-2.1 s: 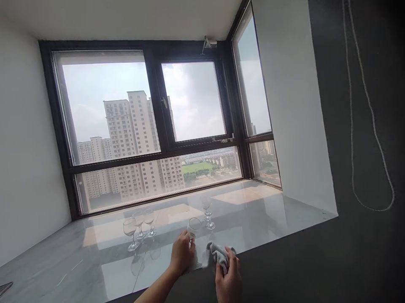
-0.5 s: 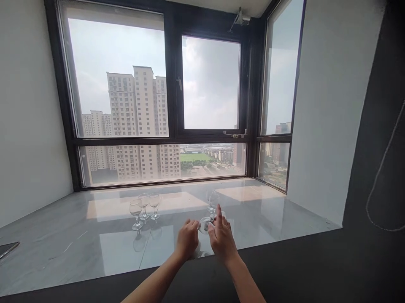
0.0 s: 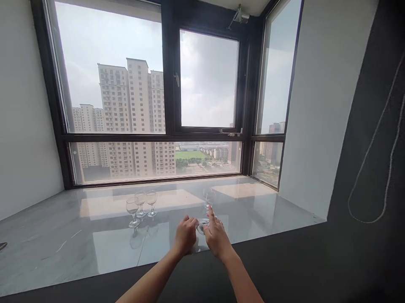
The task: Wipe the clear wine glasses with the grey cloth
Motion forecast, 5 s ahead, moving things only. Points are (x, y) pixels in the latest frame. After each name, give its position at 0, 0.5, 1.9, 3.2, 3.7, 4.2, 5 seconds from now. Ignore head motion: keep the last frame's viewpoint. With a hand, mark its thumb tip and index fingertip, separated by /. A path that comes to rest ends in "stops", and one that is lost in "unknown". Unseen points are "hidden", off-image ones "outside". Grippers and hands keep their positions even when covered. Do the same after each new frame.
grey cloth: (204, 225) hidden (235, 228) (235, 227) (235, 229) (235, 227) (235, 226)
clear wine glass: (201, 226) (201, 226) (196, 225) (211, 211) stops
left hand: (192, 226)/(196, 229) (192, 226)/(196, 228) (190, 228)/(196, 228) (214, 221)/(213, 222) (212, 222)/(213, 220) stops

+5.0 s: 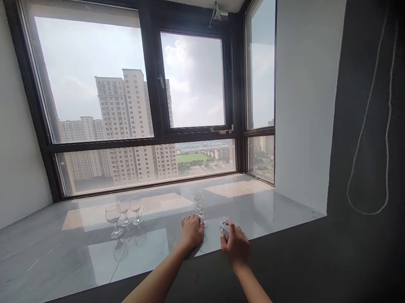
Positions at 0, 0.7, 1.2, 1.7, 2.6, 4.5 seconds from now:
grey cloth: (225, 229) (226, 230) (225, 230) (225, 230) (230, 224) (200, 222)
clear wine glass: (114, 220) (114, 220) (116, 223) (138, 222) (177, 220) (189, 231)
left hand: (202, 224)/(202, 223) (106, 225)/(95, 223) (126, 224)/(123, 225) unknown
right hand: (227, 233)/(227, 222) (227, 233)/(227, 224) (227, 233)/(227, 222) (227, 234)/(225, 222) (231, 233)/(227, 217) (205, 230)/(205, 211)

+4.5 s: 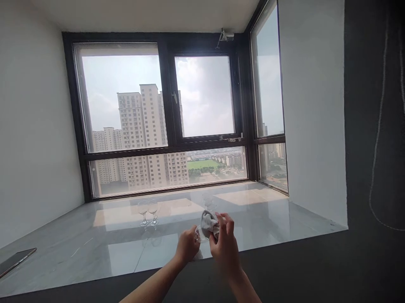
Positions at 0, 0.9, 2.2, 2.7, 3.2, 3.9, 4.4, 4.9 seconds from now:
grey cloth: (210, 224) (209, 234) (210, 233) (208, 233) (207, 233) (208, 233) (205, 235) (204, 239)
left hand: (198, 235)/(199, 235) (197, 236)/(198, 236) (196, 236)/(199, 236) (197, 237)/(199, 236) (196, 236)/(198, 236) (197, 239)/(200, 239) (196, 241)/(199, 240) (196, 244)/(199, 241)
right hand: (215, 232)/(215, 214) (215, 243)/(207, 221) (220, 241)/(209, 230) (211, 238)/(207, 229) (220, 240)/(205, 222) (214, 234)/(214, 217) (213, 241)/(207, 219) (213, 242)/(205, 222)

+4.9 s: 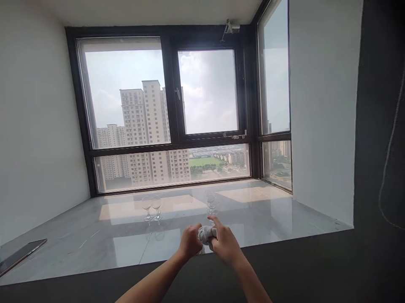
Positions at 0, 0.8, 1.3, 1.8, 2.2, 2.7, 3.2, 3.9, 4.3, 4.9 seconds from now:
grey cloth: (207, 235) (208, 236) (221, 225) (234, 229) (233, 231) (239, 230) (236, 229) stops
clear wine glass: (202, 235) (203, 236) (193, 223) (190, 217) (190, 217) (194, 217) (195, 215) (201, 210) (201, 210) (200, 206)
left hand: (199, 239)/(202, 236) (199, 240)/(199, 236) (193, 226)/(196, 227) (192, 226)/(192, 219) (197, 225)/(191, 221) (197, 224)/(192, 228) (195, 221)/(194, 233) (203, 226)/(203, 221) stops
right hand: (216, 238)/(208, 218) (213, 241)/(209, 216) (228, 225)/(229, 212) (243, 234)/(240, 218) (243, 237)/(239, 221) (248, 235)/(246, 223) (242, 235)/(241, 224) (242, 235)/(242, 227) (242, 237)/(243, 230) (241, 238)/(244, 231)

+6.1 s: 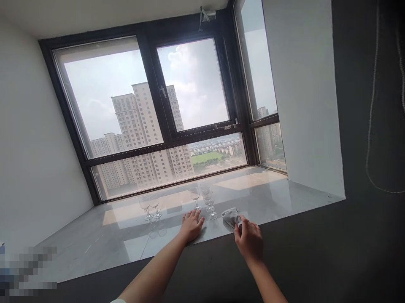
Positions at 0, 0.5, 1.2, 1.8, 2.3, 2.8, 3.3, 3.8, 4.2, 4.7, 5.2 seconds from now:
clear wine glass: (156, 208) (156, 208) (156, 208) (156, 208) (155, 207) (156, 207) (172, 213) (174, 214) (190, 215) (193, 218) (193, 217)
left hand: (203, 218)/(201, 211) (205, 219)/(204, 213) (201, 215)/(199, 214) (185, 213)/(185, 212) (164, 216)/(161, 212) (164, 216)/(163, 214) (178, 229)/(179, 224) (182, 230)/(181, 229) (197, 234)/(197, 233) (200, 240)/(200, 234) (201, 241)/(201, 232)

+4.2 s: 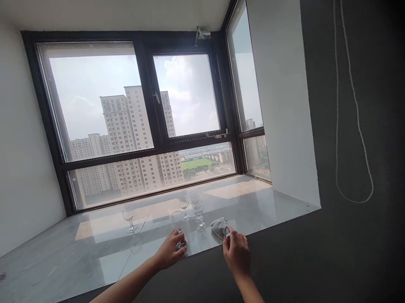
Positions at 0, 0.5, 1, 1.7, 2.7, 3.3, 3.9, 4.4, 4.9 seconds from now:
clear wine glass: (178, 226) (180, 230) (180, 229) (180, 227) (182, 226) stops

